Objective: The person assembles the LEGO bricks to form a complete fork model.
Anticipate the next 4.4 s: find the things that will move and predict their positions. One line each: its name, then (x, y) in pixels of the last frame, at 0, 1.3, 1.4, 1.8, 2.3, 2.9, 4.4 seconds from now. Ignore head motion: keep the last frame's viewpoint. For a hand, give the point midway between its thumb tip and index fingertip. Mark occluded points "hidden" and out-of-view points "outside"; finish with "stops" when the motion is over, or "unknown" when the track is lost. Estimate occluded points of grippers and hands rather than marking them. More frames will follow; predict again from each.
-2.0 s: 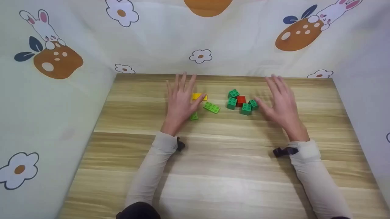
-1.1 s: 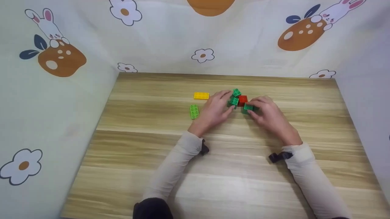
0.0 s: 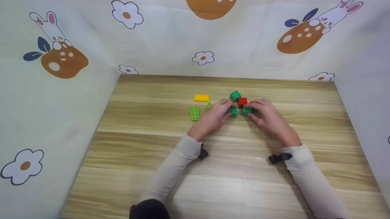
dark green square brick: (233, 112) (232, 121) stops
dark green square brick: (247, 111) (237, 112) (237, 114) (234, 116) stops
left hand: (231, 112) (229, 121) (229, 120) (229, 121) stops
right hand: (244, 113) (236, 114) (234, 116) (232, 119) stops

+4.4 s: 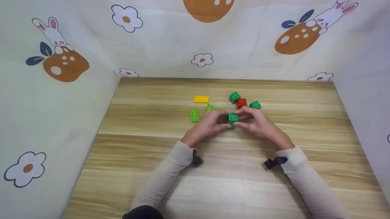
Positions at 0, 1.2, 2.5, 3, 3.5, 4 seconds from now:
dark green square brick: (233, 124) (232, 125) (227, 111) (219, 101) stops
dark green square brick: (233, 118) (233, 118) (229, 104) (221, 93) stops
left hand: (229, 124) (230, 125) (202, 115) (198, 117) stops
right hand: (231, 122) (231, 122) (228, 107) (219, 96) (219, 92) (216, 108)

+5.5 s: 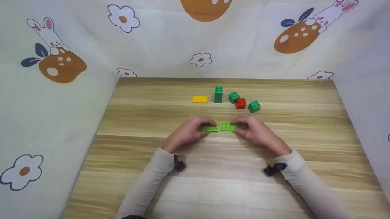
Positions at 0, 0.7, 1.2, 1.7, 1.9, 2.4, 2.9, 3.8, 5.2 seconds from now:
dark green square brick: (254, 106) (254, 106) (254, 106) (254, 106) (254, 106) (254, 107) (252, 109) (238, 120) (234, 125)
right hand: (229, 130) (230, 131) (230, 130) (240, 117) (248, 109) (253, 107) (252, 109) (238, 121) (233, 129)

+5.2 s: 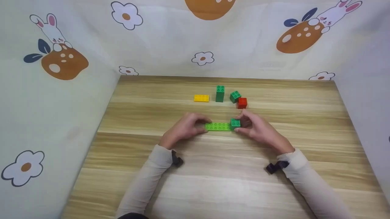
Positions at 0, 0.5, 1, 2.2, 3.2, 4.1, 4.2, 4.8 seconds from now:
red square brick: (242, 103) (242, 103) (242, 103) (242, 103) (242, 105) (239, 107) (237, 107) (228, 117)
right hand: (234, 128) (233, 129) (233, 127) (239, 108) (241, 107) (238, 107) (237, 108) (227, 117)

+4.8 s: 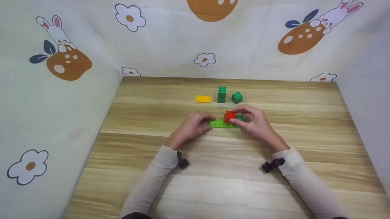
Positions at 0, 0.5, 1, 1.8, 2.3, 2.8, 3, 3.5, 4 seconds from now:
right hand: (229, 118) (226, 123) (226, 122) (225, 124) (226, 124) (226, 120) (230, 114) (240, 102) (236, 100)

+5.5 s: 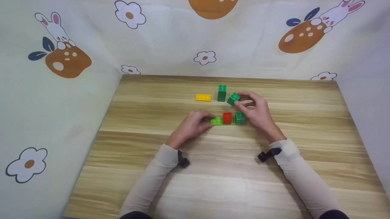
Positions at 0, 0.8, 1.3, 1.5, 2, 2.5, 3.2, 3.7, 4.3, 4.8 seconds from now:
dark green square brick: (233, 99) (220, 109) (216, 115) (216, 116) stops
right hand: (233, 100) (220, 110) (216, 116) (215, 117) (215, 119) stops

